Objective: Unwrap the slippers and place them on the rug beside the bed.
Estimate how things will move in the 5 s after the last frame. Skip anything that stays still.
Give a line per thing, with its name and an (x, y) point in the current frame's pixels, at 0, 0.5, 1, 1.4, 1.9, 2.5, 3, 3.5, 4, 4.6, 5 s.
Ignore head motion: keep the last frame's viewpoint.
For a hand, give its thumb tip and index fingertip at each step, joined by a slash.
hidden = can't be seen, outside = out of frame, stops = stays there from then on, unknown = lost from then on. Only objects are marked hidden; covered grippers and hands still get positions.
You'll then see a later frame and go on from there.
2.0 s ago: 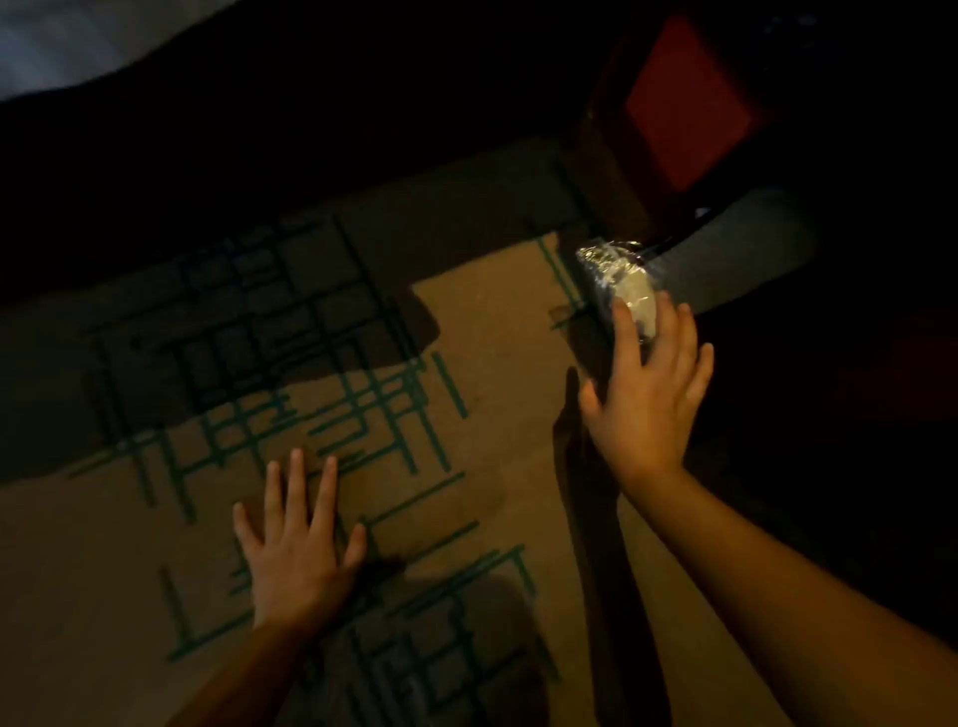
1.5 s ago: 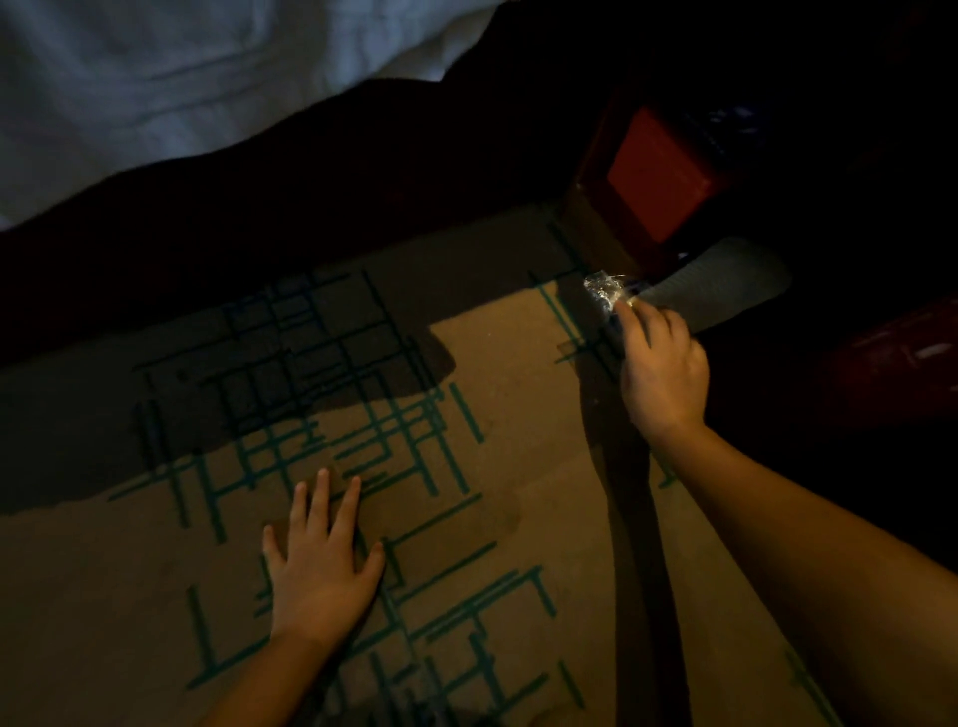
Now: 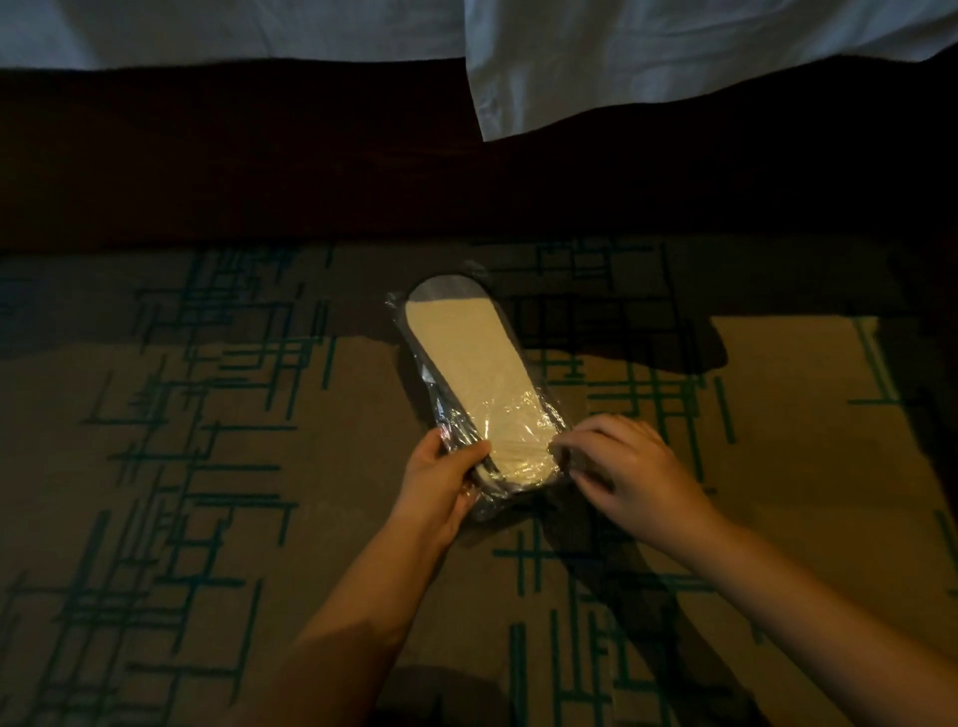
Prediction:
white slipper with grey trim: (479, 382) (476, 364) (454, 379) (436, 388) (451, 409) (525, 357) (505, 371) (508, 373) (534, 399) (576, 388) (563, 389)
white slipper with grey trim: hidden hidden hidden hidden (472, 451) (534, 402) (513, 416) (517, 421) (547, 430) (605, 393) (675, 395)
clear plastic wrapper: (477, 390) (473, 375) (455, 398) (434, 406) (356, 415) (325, 420) (300, 400) (239, 390) stops
left hand: (487, 444)/(480, 418) (482, 427)/(475, 403) (473, 429)/(470, 412) (470, 439)/(461, 421) (399, 434)/(392, 435) (333, 451)/(332, 453) (401, 504)/(364, 459) (304, 483)/(267, 437) (440, 478)/(441, 448) (559, 477)/(566, 445) (517, 450)/(517, 429)
right hand: (575, 484)/(553, 446) (578, 453)/(564, 448) (536, 445)/(536, 447) (518, 435)/(522, 425) (556, 419)/(550, 409) (632, 380)/(637, 366) (614, 383)/(616, 370) (616, 379)/(616, 366) (636, 371)/(622, 371) (578, 433)/(577, 419) (707, 435)/(714, 415)

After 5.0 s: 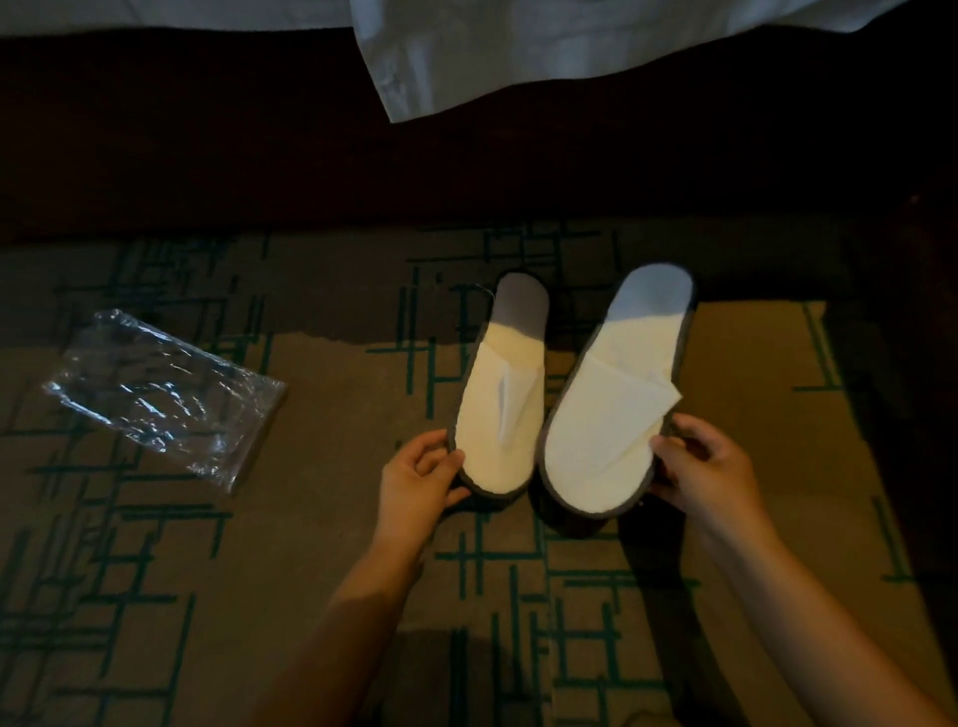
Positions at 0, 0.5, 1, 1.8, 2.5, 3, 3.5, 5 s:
white slipper with grey trim: (503, 387) (559, 386) (541, 393) (551, 392) (566, 338) (569, 327) (569, 324) hidden
white slipper with grey trim: (618, 390) (487, 391) (422, 411) (461, 394) (478, 336) (480, 324) (479, 322) hidden
left hand: (457, 451)/(456, 429) (448, 468)/(449, 447) (396, 471)/(366, 441) (471, 511)/(465, 436) (488, 445)/(477, 380) (490, 431)/(476, 367) (491, 431)/(477, 369) unknown
right hand: (648, 431)/(656, 410) (550, 441)/(547, 418) (509, 503)/(499, 431) (542, 507)/(537, 431) (558, 451)/(555, 385) (564, 440)/(559, 372) (565, 435)/(560, 371) unknown

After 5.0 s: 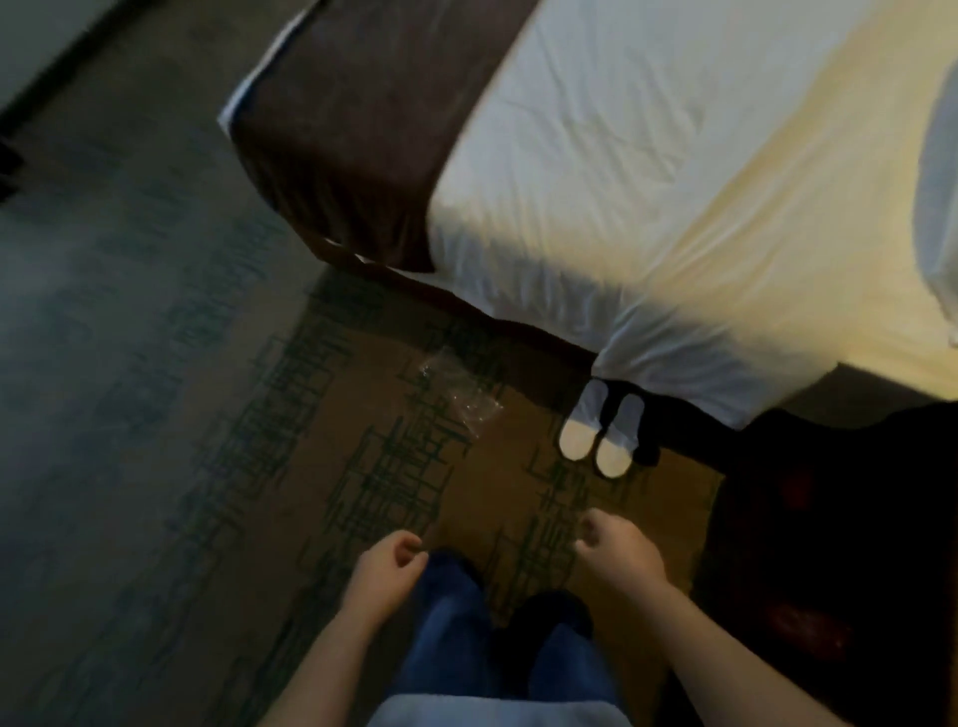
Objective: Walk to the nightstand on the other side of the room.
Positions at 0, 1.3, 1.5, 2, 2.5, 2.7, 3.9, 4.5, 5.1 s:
left hand: (424, 558)/(426, 548) (46, 530)/(56, 529) outside outside outside outside outside outside outside
right hand: (572, 533)/(576, 524) (239, 381)/(247, 379) (165, 308)/(175, 306) (105, 243)/(118, 247) (119, 153)/(110, 153) (134, 71)/(122, 71) outside outside outside

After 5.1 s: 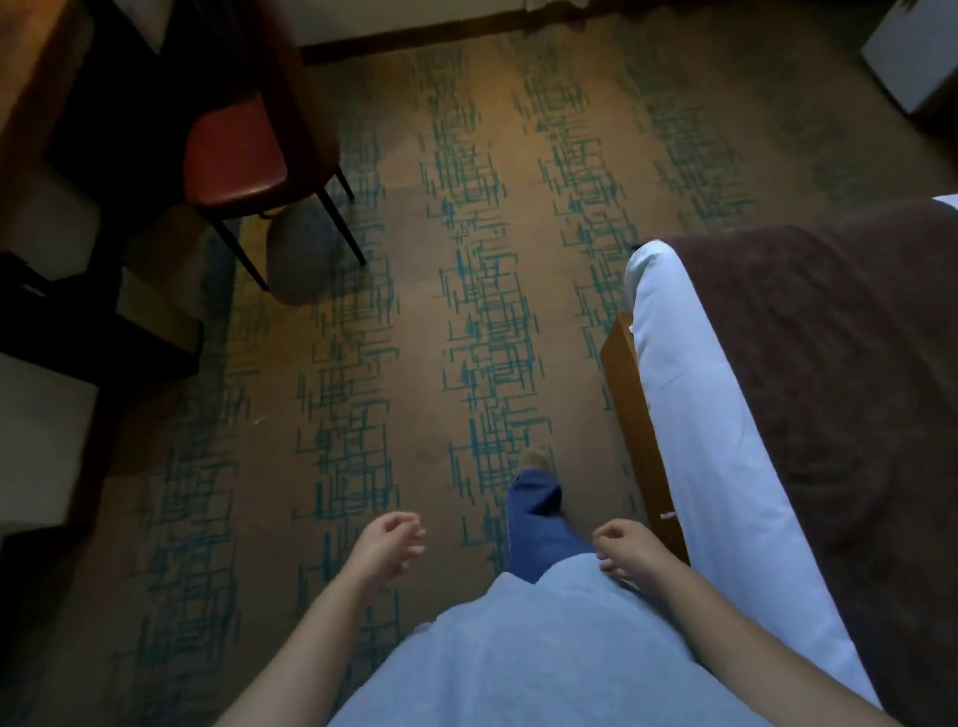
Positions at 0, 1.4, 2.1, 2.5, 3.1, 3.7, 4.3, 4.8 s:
left hand: (413, 524)/(422, 523) (539, 73)/(545, 76) (710, 7)/(716, 5) outside outside outside outside outside
right hand: (604, 544)/(593, 551) (653, 150)/(648, 150) (818, 72)/(813, 93) (860, 51)/(852, 55) outside outside outside outside

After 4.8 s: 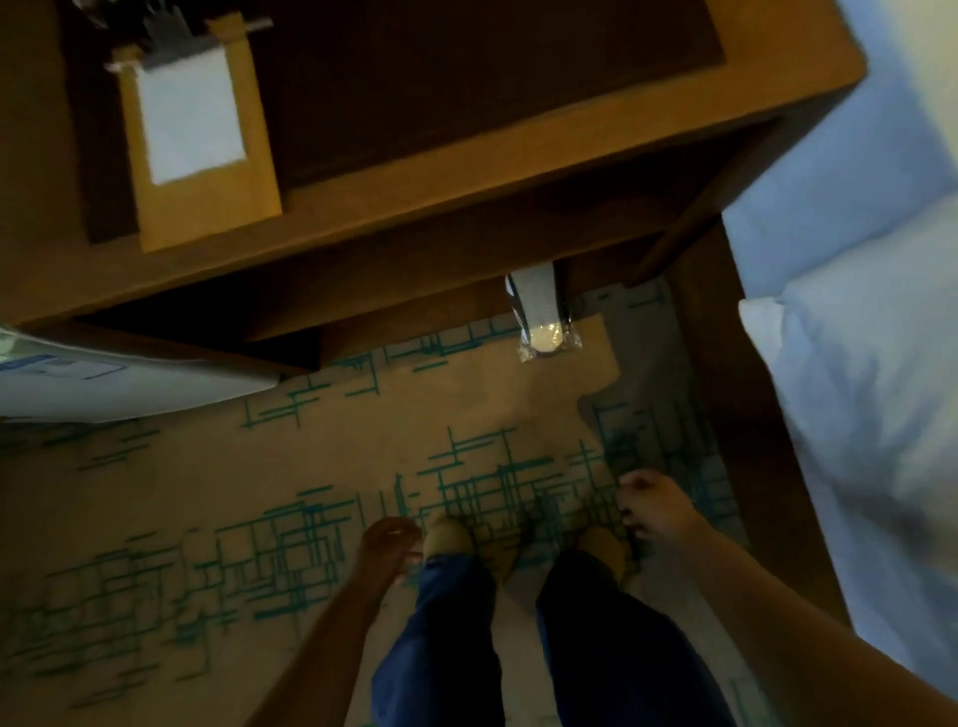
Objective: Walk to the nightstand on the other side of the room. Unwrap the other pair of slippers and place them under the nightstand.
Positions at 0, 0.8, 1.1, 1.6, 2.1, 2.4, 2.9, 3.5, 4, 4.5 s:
white slipper with grey trim: (539, 304) (539, 304) (539, 304) (532, 294) (518, 337) (486, 340) (430, 364) (436, 378) (512, 357) (511, 352)
clear plastic wrapper: (540, 312) (540, 312) (540, 312) (532, 299) (518, 342) (486, 345) (439, 364) (431, 378) (379, 402) (403, 387)
left hand: (418, 530)/(421, 525) (454, 377)/(452, 369) (475, 390)/(459, 363) (478, 390)/(461, 362) (518, 358)/(520, 350) (489, 367)/(487, 355) (440, 377)/(438, 371) (436, 384)/(433, 378) (403, 402)/(407, 396) (440, 455)/(435, 436)
right hand: (619, 491)/(615, 486) (557, 342)/(570, 321) (540, 362)/(536, 316) (558, 358)/(536, 326) (536, 403)/(524, 376) (531, 389)/(521, 365) (507, 408)/(497, 396) (476, 394)/(478, 397) (572, 366)/(569, 365) (571, 365)/(568, 359)

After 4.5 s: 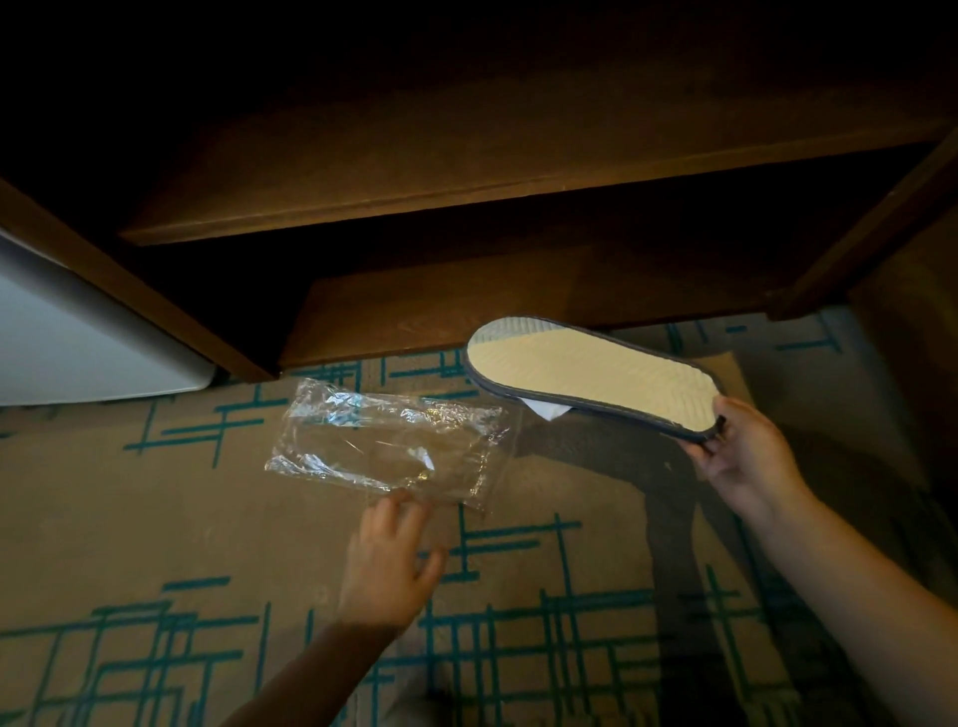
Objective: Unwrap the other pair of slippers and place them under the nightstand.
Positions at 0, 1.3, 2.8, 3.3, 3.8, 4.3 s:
white slipper with grey trim: (593, 373) (678, 454) (871, 612) (864, 617) (830, 611) (835, 608)
white slipper with grey trim: (569, 409) (665, 481) (844, 538) (793, 500) (736, 486) (768, 491)
left hand: (438, 547)/(435, 508) (558, 472)/(559, 451) (686, 548)/(696, 555) (671, 495)/(686, 473) (616, 514)/(690, 456) (651, 503)/(723, 479)
right hand: (709, 402)/(702, 392) (805, 456)/(778, 462) (830, 624)/(827, 607) (765, 580)/(765, 564) (667, 618)/(740, 573) (670, 603)/(748, 563)

